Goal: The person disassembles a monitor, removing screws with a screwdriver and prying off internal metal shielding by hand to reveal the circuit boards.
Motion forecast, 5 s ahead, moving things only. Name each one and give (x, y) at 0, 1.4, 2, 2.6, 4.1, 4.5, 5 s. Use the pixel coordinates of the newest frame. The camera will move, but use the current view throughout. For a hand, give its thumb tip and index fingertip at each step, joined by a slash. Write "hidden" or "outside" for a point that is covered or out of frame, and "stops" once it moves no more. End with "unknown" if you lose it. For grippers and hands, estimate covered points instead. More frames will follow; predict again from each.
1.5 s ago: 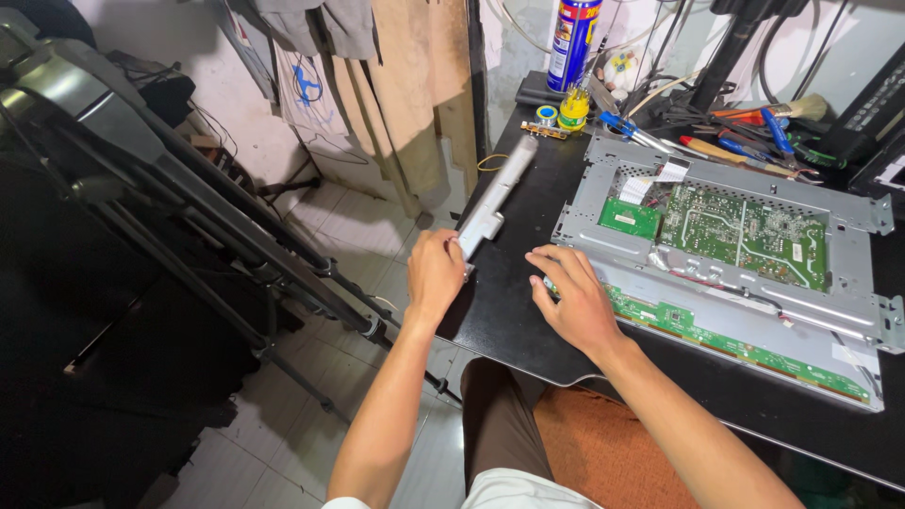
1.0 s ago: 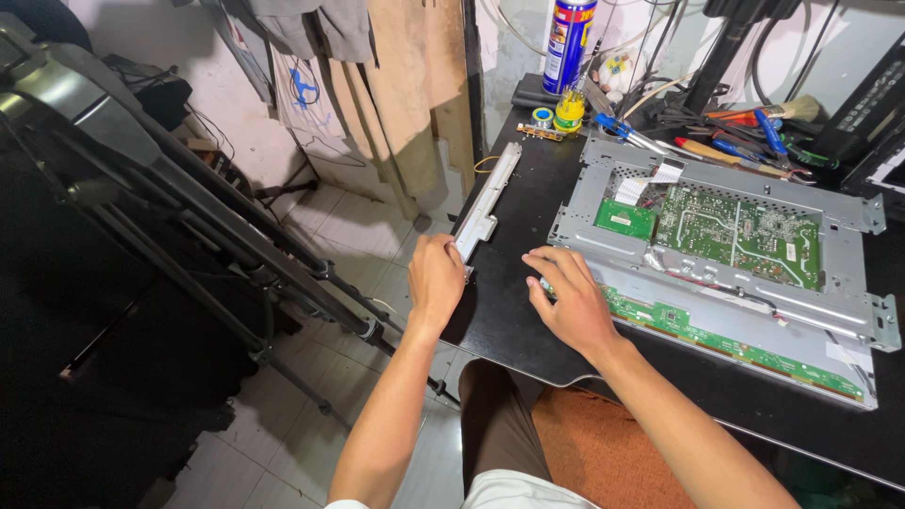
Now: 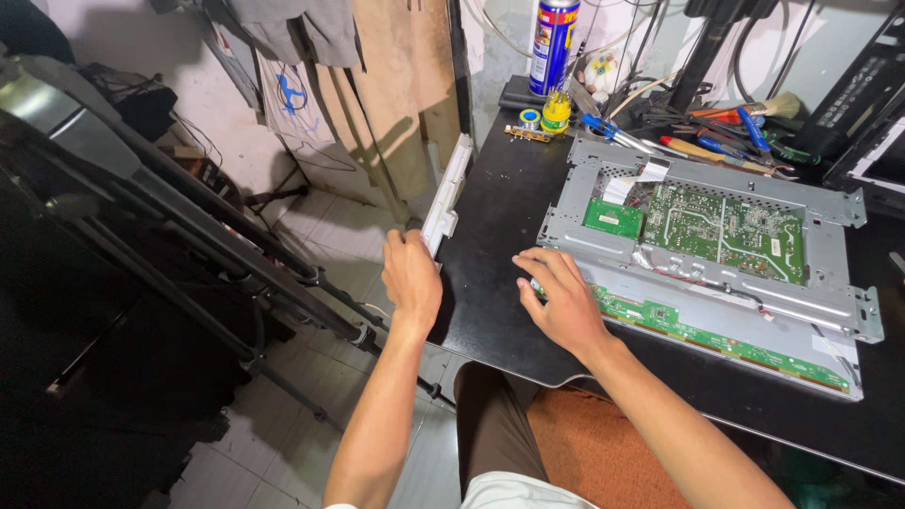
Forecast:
long narrow metal shield strip: (444, 202) (468, 210) (456, 213) (457, 214) (443, 221) stops
metal chassis with circuit boards: (704, 230) (704, 230) (704, 230) (704, 230) (696, 237) (687, 243) (681, 249)
left hand: (427, 256)/(423, 244) (454, 241)/(452, 235) (443, 244)/(439, 236) (463, 237)/(453, 226) (556, 213)/(559, 209) (557, 212)/(553, 219) (553, 208)/(551, 221)
right hand: (521, 284)/(518, 261) (514, 297)/(512, 273) (519, 298)/(517, 277) (526, 296)/(523, 281) outside/(888, 307) outside/(879, 320) (894, 319)/(879, 318)

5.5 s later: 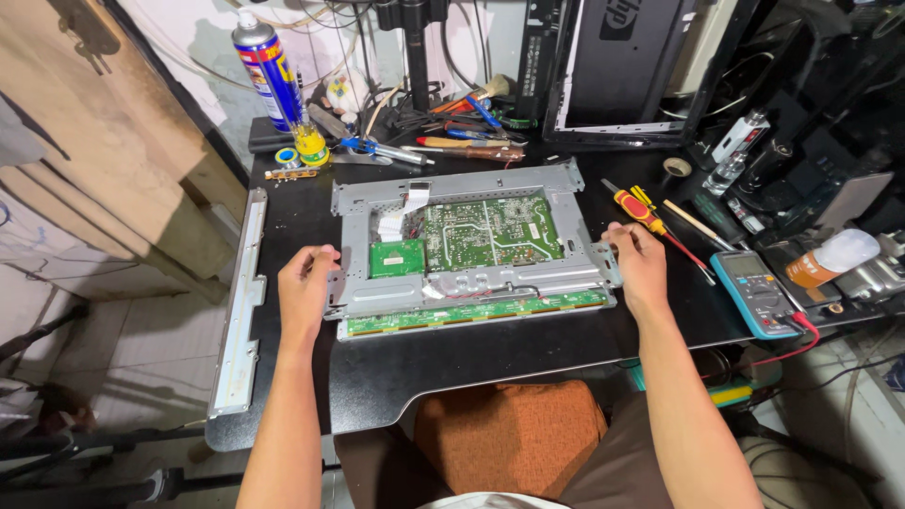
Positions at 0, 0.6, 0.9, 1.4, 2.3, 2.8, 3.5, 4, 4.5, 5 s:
red-handled pliers: hidden hidden hidden hidden hidden hidden hidden (430, 56) (504, 147) (627, 227)
left hand: (329, 250)/(336, 257) (320, 249)/(326, 246) (321, 246)/(327, 242) (324, 245)/(332, 242) (310, 203)/(320, 202) (315, 205)/(324, 205) (316, 207)/(322, 210) (317, 206)/(324, 207) (308, 246)/(311, 237) (321, 293)/(318, 255)
right hand: (613, 227)/(607, 239) (623, 220)/(632, 202) (625, 219)/(633, 199) (628, 219)/(637, 199) (459, 130)/(450, 117) (429, 125)/(419, 114) (439, 97)/(430, 83) (435, 41)/(436, 33) (524, 98)/(529, 81) (589, 203)/(588, 204)

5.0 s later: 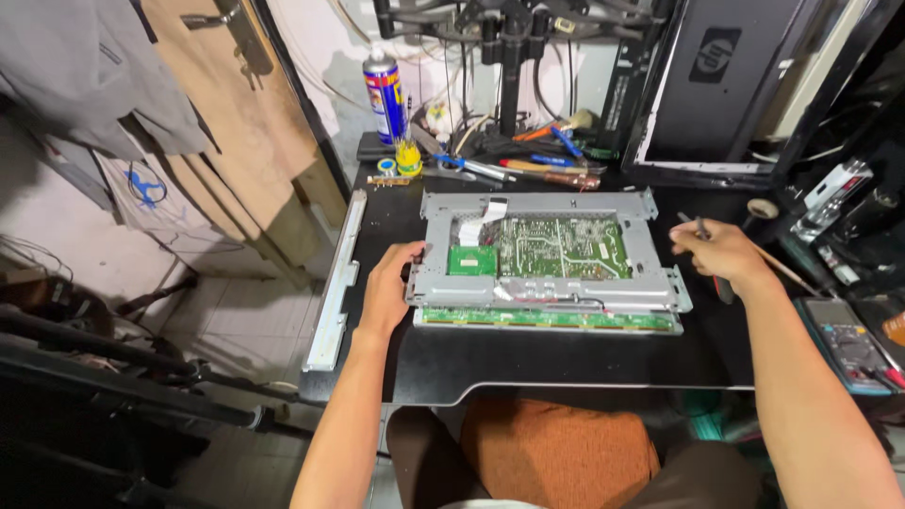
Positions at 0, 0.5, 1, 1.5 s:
metal chassis with circuit boards: (544, 250) (544, 252) (552, 240) (559, 230)
red-handled pliers: (713, 262) (688, 256) (702, 273) (707, 259)
left hand: (415, 280)/(420, 246) (419, 283)/(426, 249) (426, 263)/(431, 233) (434, 236)/(430, 224)
right hand: (675, 234)/(673, 236) (650, 247)/(650, 242) (676, 217)/(667, 231) (688, 200)/(673, 221)

